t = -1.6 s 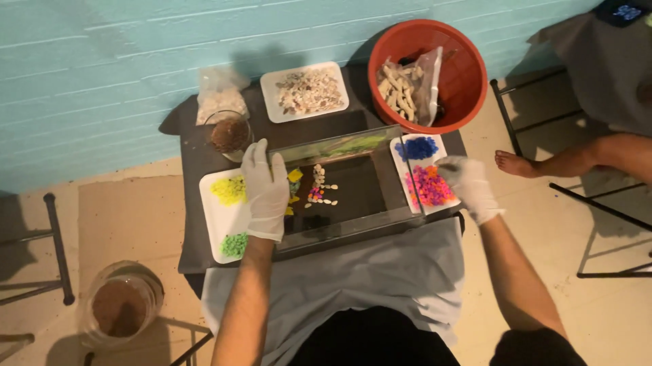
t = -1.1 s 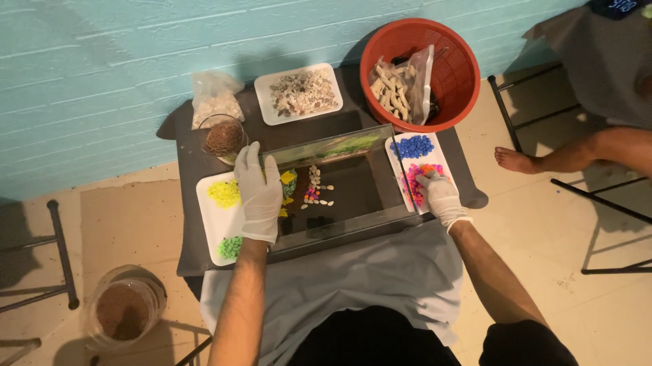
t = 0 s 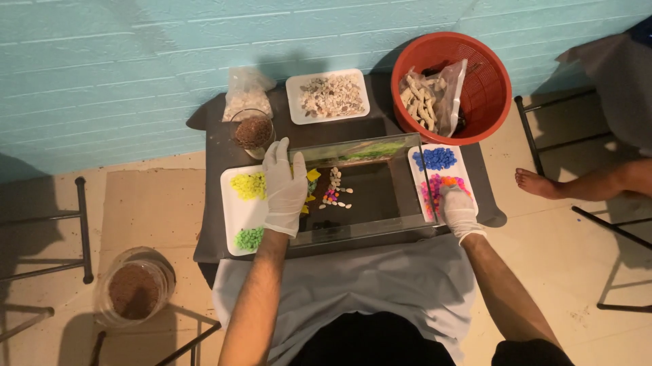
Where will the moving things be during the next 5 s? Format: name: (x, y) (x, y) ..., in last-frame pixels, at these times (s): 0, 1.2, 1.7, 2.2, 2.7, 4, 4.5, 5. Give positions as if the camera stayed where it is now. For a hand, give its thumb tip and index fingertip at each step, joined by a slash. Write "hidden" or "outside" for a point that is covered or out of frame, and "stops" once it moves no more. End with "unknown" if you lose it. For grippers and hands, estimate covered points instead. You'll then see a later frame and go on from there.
small bunch of pink and orange pebbles: (445, 189) (341, 195) (343, 198) (341, 199) hidden hidden hidden hidden
right hand: (442, 198)/(440, 195) (342, 201)/(342, 200) (342, 200)/(347, 196) (344, 205)/(348, 198) (354, 194)/(355, 197) (350, 188)/(348, 187) (350, 191)/(347, 191) (348, 193)/(348, 195)

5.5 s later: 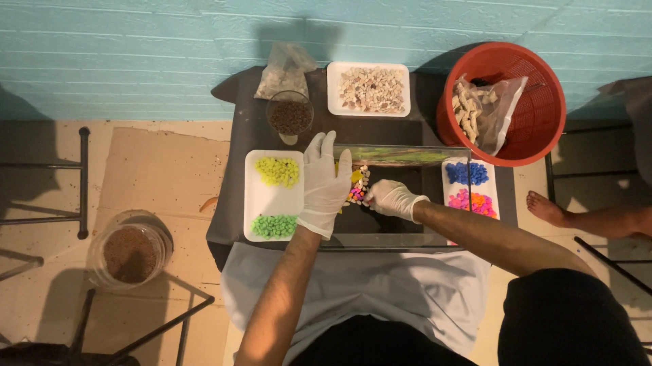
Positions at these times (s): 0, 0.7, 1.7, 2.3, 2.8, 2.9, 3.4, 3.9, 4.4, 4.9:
right hand: (369, 205)/(368, 203) (382, 204)/(384, 207) (389, 209)/(383, 210) (392, 203)/(390, 206) (389, 190)/(385, 194) (389, 190)/(386, 194) (401, 196)/(396, 191) (378, 94)/(372, 85) (348, 104)/(356, 99) (362, 76)/(362, 75)

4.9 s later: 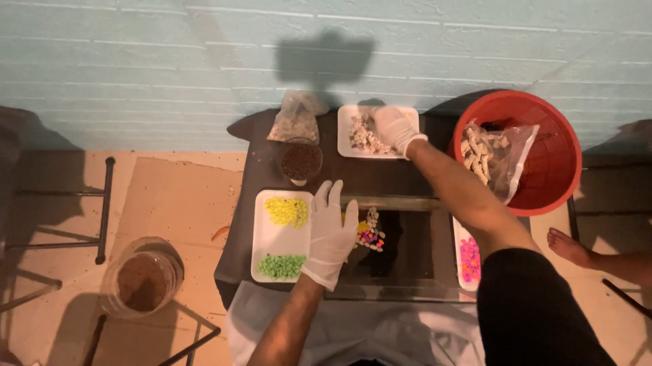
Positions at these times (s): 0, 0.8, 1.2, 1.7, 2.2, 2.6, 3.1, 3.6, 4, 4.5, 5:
right hand: (372, 122)/(373, 120) (400, 239)/(395, 232) (400, 239)/(395, 238) (409, 235)/(404, 236) (390, 238)/(387, 233) (390, 236)/(387, 232) (389, 233)/(389, 229) (404, 242)/(400, 240) (402, 169)/(398, 164) (358, 120)/(360, 118) (358, 116)/(367, 118)

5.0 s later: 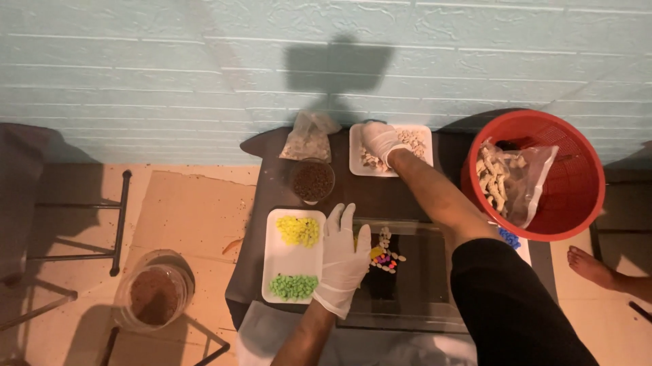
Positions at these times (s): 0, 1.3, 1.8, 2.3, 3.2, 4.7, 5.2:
small white shell: hidden (412, 273) (402, 277) stops
right hand: (370, 133)/(379, 134) (416, 275)/(411, 271) (404, 275)/(403, 274) (400, 275)/(403, 274) (400, 277)/(409, 277) (399, 139)/(398, 135) (381, 132)/(385, 131)

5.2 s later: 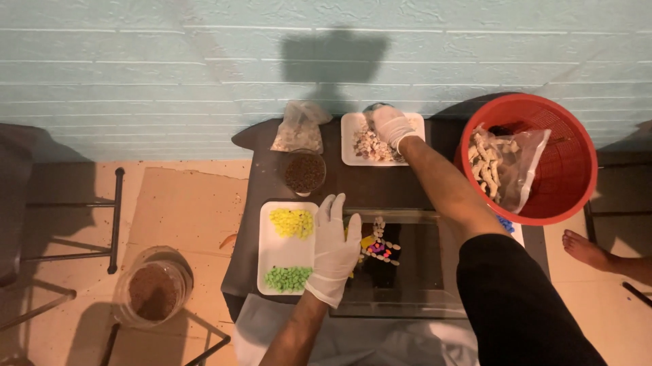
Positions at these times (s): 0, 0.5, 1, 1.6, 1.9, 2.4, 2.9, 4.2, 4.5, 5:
small white shell: hidden hidden (375, 131) (414, 273) hidden hidden hidden (401, 248) stops
right hand: (372, 120)/(376, 119) (363, 123)/(362, 124) (373, 132)/(379, 132) (421, 260)/(412, 258) (413, 250)/(411, 245) (419, 245)/(415, 240) (408, 243)/(416, 239) (405, 246)/(407, 239) (413, 245)/(414, 240) (412, 238)/(413, 238)

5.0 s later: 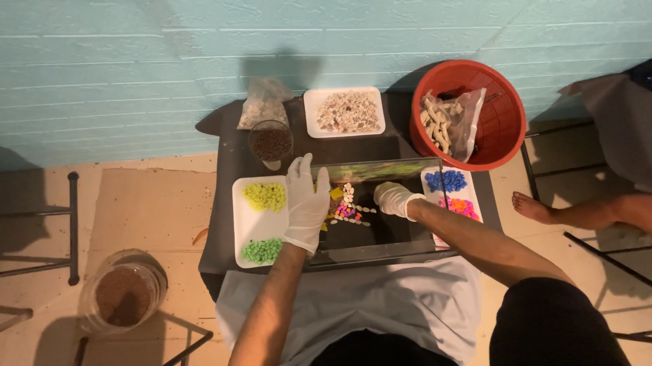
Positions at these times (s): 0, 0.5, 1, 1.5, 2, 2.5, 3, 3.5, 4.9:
right hand: (381, 205)/(382, 205) (384, 207)/(386, 210) (378, 202)/(382, 203) (380, 120)/(377, 112) (335, 96)/(336, 94) (326, 101)/(329, 96) (322, 112)/(319, 111) (324, 111)/(322, 111) (339, 75)/(338, 73)

